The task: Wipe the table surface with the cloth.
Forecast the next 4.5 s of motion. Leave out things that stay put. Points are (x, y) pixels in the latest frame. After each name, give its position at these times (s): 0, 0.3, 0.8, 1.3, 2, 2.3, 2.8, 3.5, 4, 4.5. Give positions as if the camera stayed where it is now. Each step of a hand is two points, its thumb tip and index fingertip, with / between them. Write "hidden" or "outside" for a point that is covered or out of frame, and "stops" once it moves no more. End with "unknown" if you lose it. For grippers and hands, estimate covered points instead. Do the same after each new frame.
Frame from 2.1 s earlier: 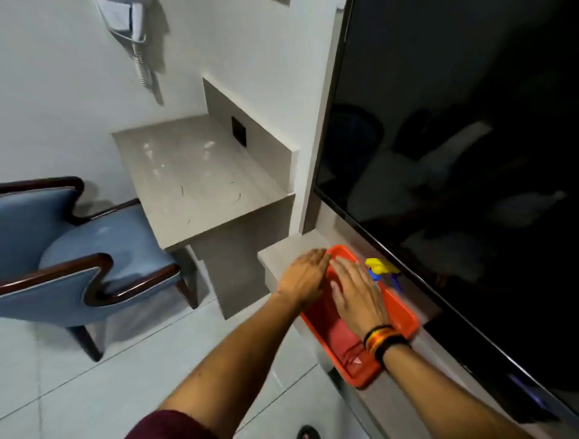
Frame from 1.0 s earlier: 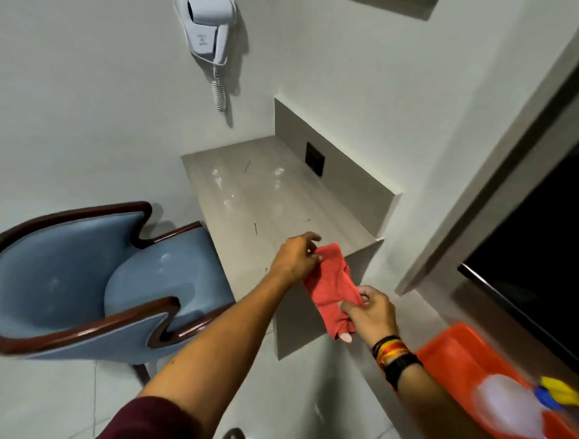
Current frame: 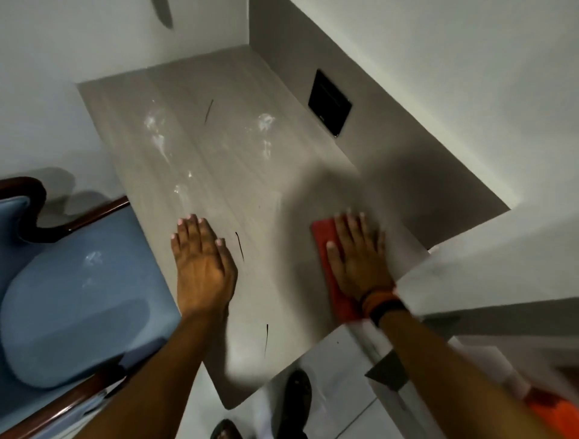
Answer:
red cloth: (340, 267) (353, 245) (350, 213) (353, 211) (327, 233) (276, 320) (287, 286) (285, 298) (299, 145) (315, 189)
left hand: (218, 241)/(198, 220) (217, 242)/(197, 221) (217, 242)/(197, 222) (217, 242)/(198, 223) (217, 243)/(198, 222) (217, 244)/(199, 223) (217, 243)/(199, 223) (217, 244)/(200, 224) (213, 219)/(195, 199) (212, 221)/(198, 203)
right hand: (333, 241)/(341, 212) (322, 228)/(348, 204) (330, 201)/(348, 180) (336, 203)/(348, 182) (307, 228)/(321, 205) (243, 332)/(269, 289) (263, 279)/(285, 248) (260, 300)/(284, 269) (277, 146)/(296, 130) (300, 194)/(309, 173)

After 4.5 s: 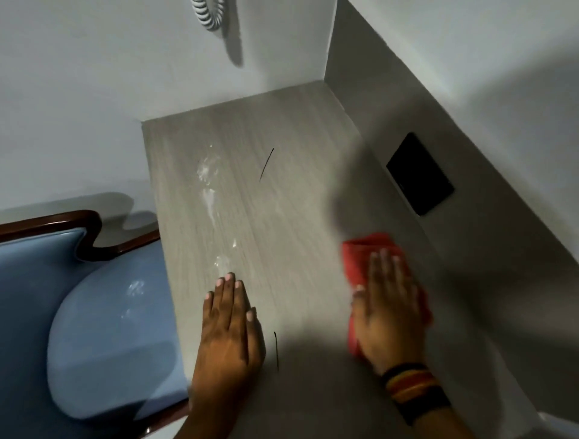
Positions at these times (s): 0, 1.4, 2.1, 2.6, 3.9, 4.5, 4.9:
red cloth: (384, 291) (277, 195) (219, 199) (224, 162) (200, 149) (230, 264) (262, 312)
left hand: (250, 314)/(238, 282) (249, 305)/(243, 284) (246, 297)/(239, 266) (229, 140)/(217, 122) (197, 133)/(191, 117) (226, 248)/(217, 220) (269, 303)/(245, 272)
right hand: (362, 291)/(377, 260) (256, 196)/(263, 172) (252, 174)/(268, 159) (262, 180)/(281, 162) (263, 181)/(277, 163) stops

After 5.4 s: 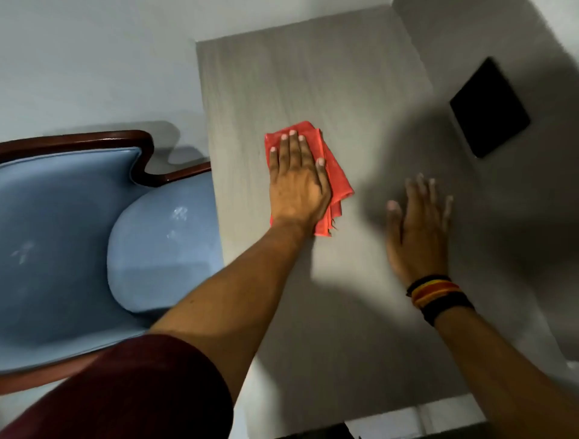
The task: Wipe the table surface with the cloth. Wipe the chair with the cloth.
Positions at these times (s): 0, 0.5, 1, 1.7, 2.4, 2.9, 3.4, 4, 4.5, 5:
red cloth: (306, 179) (314, 234) (302, 330) (302, 333) (306, 338) (243, 368) (179, 213) (213, 232) (212, 260) (169, 263)
left hand: (318, 159)/(296, 135) (320, 219)/(308, 193) (314, 332)/(296, 289) (307, 335)/(286, 292) (309, 337)/(291, 293) (235, 402)/(242, 383) (120, 234)/(129, 226) (137, 243)/(133, 225) (137, 243)/(134, 226) (110, 238)/(108, 222)
right hand: (398, 203)/(413, 182) (408, 229)/(432, 206) (405, 233)/(427, 212) (409, 235)/(431, 212) (385, 248)/(393, 229) (202, 336)/(211, 336) (169, 251)/(162, 241) (194, 217)/(204, 199) (195, 255)/(192, 233) (146, 267)/(135, 241)

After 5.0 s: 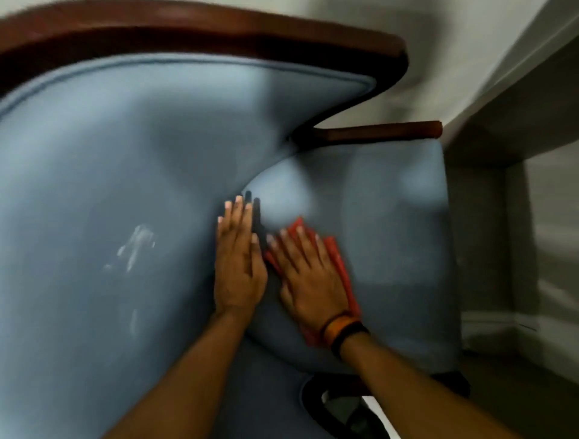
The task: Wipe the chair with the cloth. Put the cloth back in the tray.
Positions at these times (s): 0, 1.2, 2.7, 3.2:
red cloth: (313, 279) (168, 258) outside hidden
left hand: (250, 234)/(246, 202) (7, 264)/outside (170, 344)/(215, 326) unknown
right hand: (286, 283)/(276, 239) (167, 242)/(197, 209) outside unknown

